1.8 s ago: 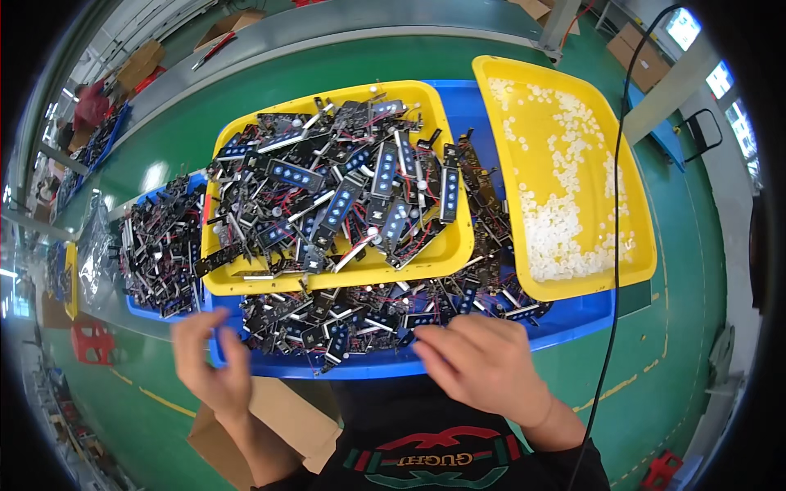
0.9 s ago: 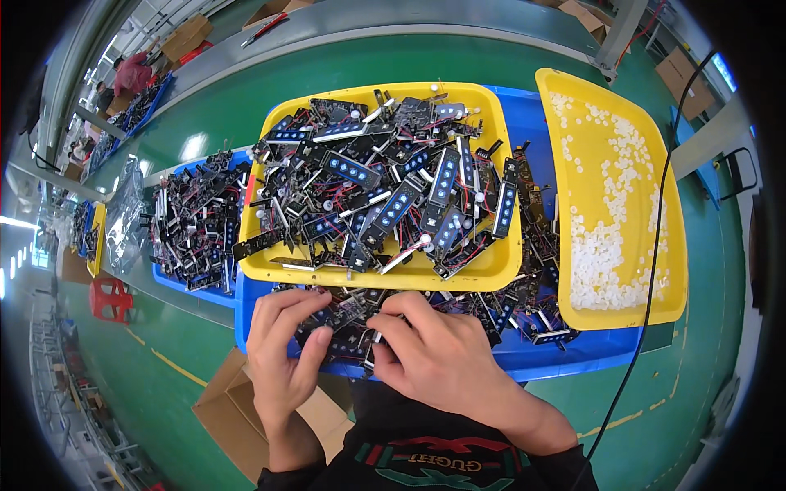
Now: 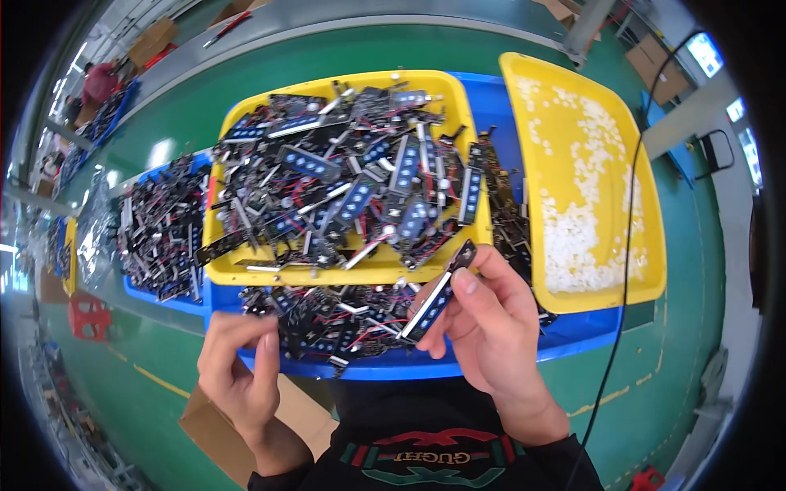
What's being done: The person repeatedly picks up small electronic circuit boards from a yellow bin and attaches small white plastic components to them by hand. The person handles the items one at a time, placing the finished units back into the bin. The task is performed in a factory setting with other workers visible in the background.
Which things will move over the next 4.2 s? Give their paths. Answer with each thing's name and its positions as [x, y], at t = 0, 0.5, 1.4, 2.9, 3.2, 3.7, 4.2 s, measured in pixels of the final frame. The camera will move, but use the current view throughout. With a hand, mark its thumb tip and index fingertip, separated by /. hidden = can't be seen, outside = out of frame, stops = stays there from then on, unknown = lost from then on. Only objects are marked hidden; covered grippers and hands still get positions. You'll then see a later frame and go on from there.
black circuit board with wires: [438, 292] [433, 340] [368, 301] [374, 304] [376, 303] [379, 308] [385, 332]
small white plastic cap: hidden hidden hidden [480, 318] [465, 315] [465, 319] [448, 341]
left hand: [270, 333]/[267, 323] [393, 334]/[397, 293] [380, 308]/[374, 278] [441, 312]/[379, 290] [444, 308]/[387, 291] [443, 321]/[393, 300] [416, 369]/[395, 323]
right hand: [456, 276]/[445, 267] [436, 368]/[454, 353] [584, 217]/[584, 216] [468, 327]/[492, 312] [463, 321]/[483, 313] [456, 321]/[472, 301] [453, 345]/[465, 334]

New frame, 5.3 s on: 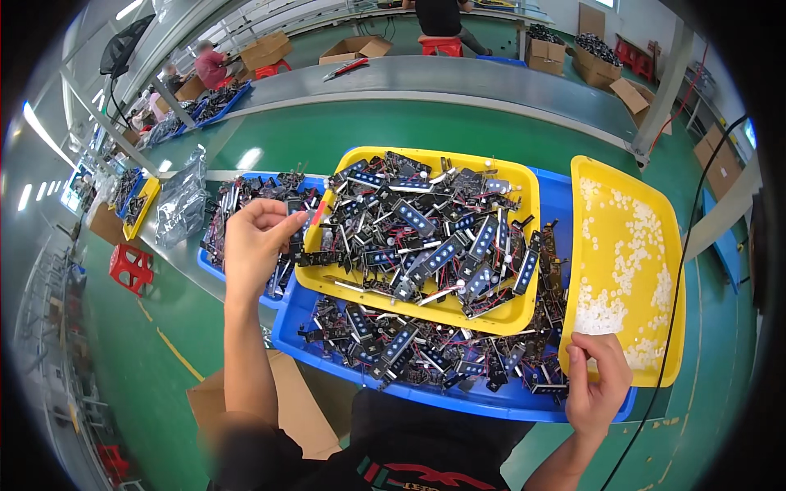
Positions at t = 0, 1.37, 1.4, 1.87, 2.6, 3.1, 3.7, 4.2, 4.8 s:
black circuit board with wires: [399, 344] [408, 347] [407, 344] [387, 339] [443, 329] [442, 345] [440, 334] [446, 339] [463, 344]
small white plastic cap: hidden hidden hidden hidden [512, 367] [508, 375] [497, 376] [502, 366] [511, 361]
left hand: [300, 212]/[289, 214] [406, 366]/[403, 332] [409, 362]/[405, 329] [390, 351]/[391, 326] [444, 340]/[446, 321] [482, 357]/[457, 331] [474, 356]/[459, 334] [480, 358]/[465, 339] [489, 364]/[484, 338]
right hand: [574, 350]/[577, 338] [629, 326]/[633, 318] [629, 325]/[633, 315] [633, 319]/[633, 305] [497, 380]/[512, 357] [495, 378]/[523, 352] [484, 379]/[521, 338] [488, 367]/[510, 344] [501, 364]/[512, 350]

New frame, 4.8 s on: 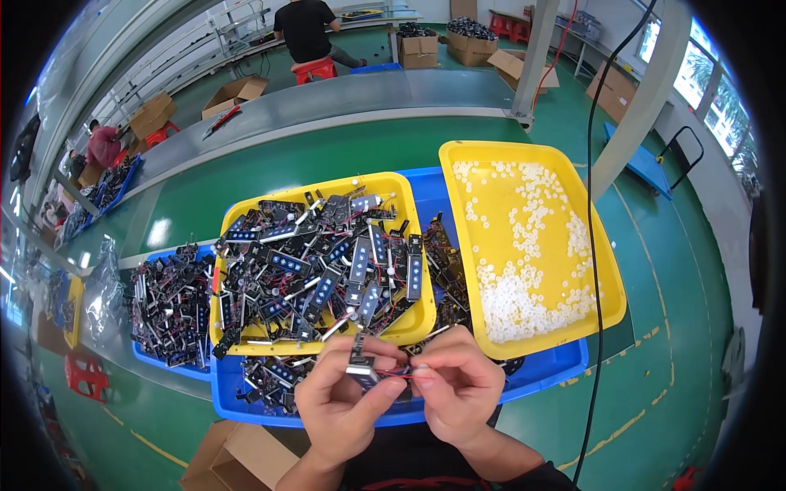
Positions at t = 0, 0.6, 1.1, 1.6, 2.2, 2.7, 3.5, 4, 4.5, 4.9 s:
black circuit board with wires: [362, 369] [367, 357] [238, 303] [245, 309] [245, 309] hidden hidden hidden hidden hidden
black circuit board with wires: hidden hidden hidden [328, 397] [313, 395] [272, 332] [324, 380] [346, 405] [348, 418] [341, 410]
left hand: [398, 379]/[383, 356] [362, 372]/[355, 337] [235, 307]/[227, 299] [318, 419]/[314, 386] [307, 408]/[306, 385] [249, 356]/[285, 317] [362, 364]/[339, 357] [372, 369]/[320, 375] [373, 384]/[321, 384] [372, 379]/[324, 375]
right hand: [410, 375]/[415, 359] [425, 370]/[435, 338] [506, 309]/[513, 284] [517, 305]/[516, 290] [533, 283]/[527, 269] [515, 300]/[516, 288] [390, 400]/[392, 377] [388, 417]/[395, 393] [382, 403]/[393, 377] [383, 393]/[391, 371]

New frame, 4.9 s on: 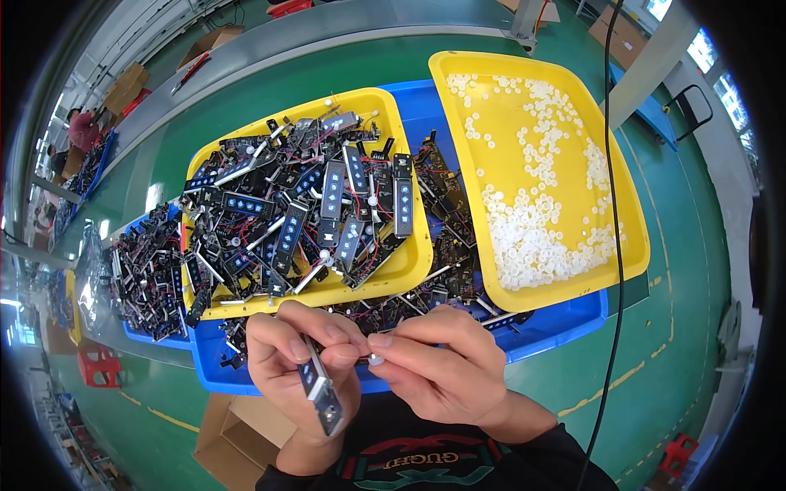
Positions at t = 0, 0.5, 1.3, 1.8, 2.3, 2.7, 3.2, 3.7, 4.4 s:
black circuit board with wires: [319, 387] [377, 360] [211, 268] [211, 268] hidden hidden hidden hidden hidden
black circuit board with wires: hidden hidden hidden hidden [295, 351] [250, 340] [335, 327] [338, 322] [342, 352]
small white plastic cap: [375, 358] [420, 353] hidden hidden hidden hidden hidden hidden hidden
small white plastic cap: hidden hidden hidden hidden hidden hidden hidden [513, 269] [386, 341]
left hand: [348, 354]/[293, 346] [380, 382]/[357, 340] [162, 257]/[178, 258] [304, 361]/[299, 334] [291, 359]/[296, 331] [236, 335]/[227, 313] [325, 318]/[315, 275] [360, 330]/[341, 287] [391, 349]/[381, 332]
right hand: [370, 361]/[374, 339] [406, 360]/[413, 331] [514, 237]/[513, 209] [512, 238]/[511, 220] [522, 247]/[523, 226] [517, 245]/[521, 235] [537, 239]/[541, 225] [506, 278]/[510, 254] [392, 345]/[385, 325]

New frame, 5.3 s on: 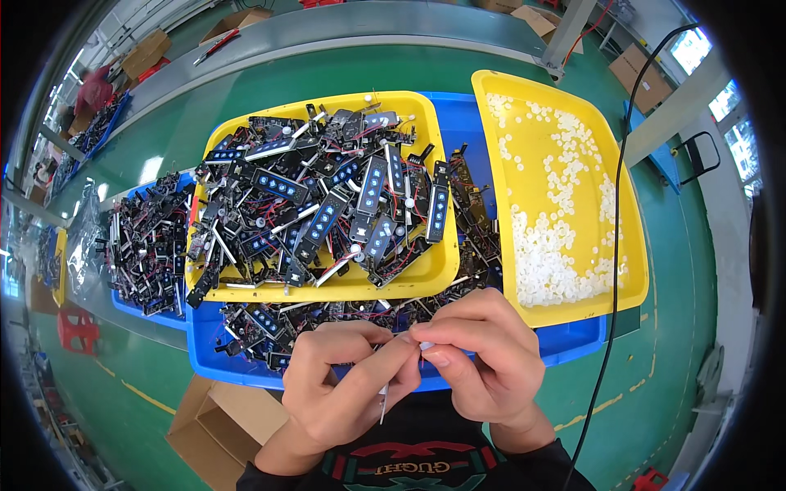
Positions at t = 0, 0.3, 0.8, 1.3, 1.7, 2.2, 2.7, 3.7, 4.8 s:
black circuit board with wires: [383, 393] [363, 375] [169, 229] hidden hidden hidden hidden hidden hidden
black circuit board with wires: hidden hidden hidden hidden hidden hidden [260, 338] [318, 310] [381, 411]
left hand: [408, 348]/[411, 338] [408, 353]/[411, 333] [168, 243]/[161, 220] [213, 240]/[185, 202] [223, 278]/[192, 231] [276, 340]/[285, 315] [268, 357]/[259, 320] [383, 342]/[344, 303] [413, 351]/[392, 358]
right hand: [423, 348]/[419, 325] [420, 352]/[424, 327] [540, 259]/[548, 228] [549, 260]/[555, 246] [556, 258]/[559, 252] [566, 260]/[565, 251] [581, 238]/[578, 230] [423, 353]/[427, 331] [433, 341]/[438, 314]

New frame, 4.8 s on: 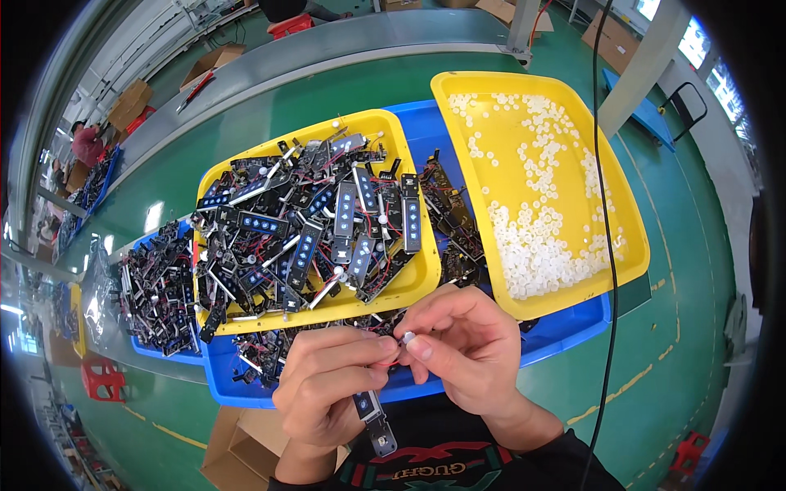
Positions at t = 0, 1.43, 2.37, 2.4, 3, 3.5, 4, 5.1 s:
black circuit board with wires: [373, 417] [250, 291] [292, 219] stops
black circuit board with wires: hidden hidden hidden hidden hidden hidden [364, 355] [324, 350]
small white plastic cap: hidden hidden hidden hidden hidden [517, 270] hidden [396, 354]
left hand: [400, 359]/[377, 367] [239, 318]/[236, 282] [351, 361]/[370, 332] [361, 361]/[381, 331] [423, 363]/[437, 326] [417, 352]/[442, 309] [364, 373]/[343, 294] [362, 345]/[332, 322]
right hand: [416, 347]/[415, 321] [533, 254]/[542, 210] [532, 249]/[525, 225] [531, 247]/[524, 224] [551, 238]/[548, 228] [526, 278]/[523, 263] [500, 305]/[497, 291] [400, 358]/[398, 341]

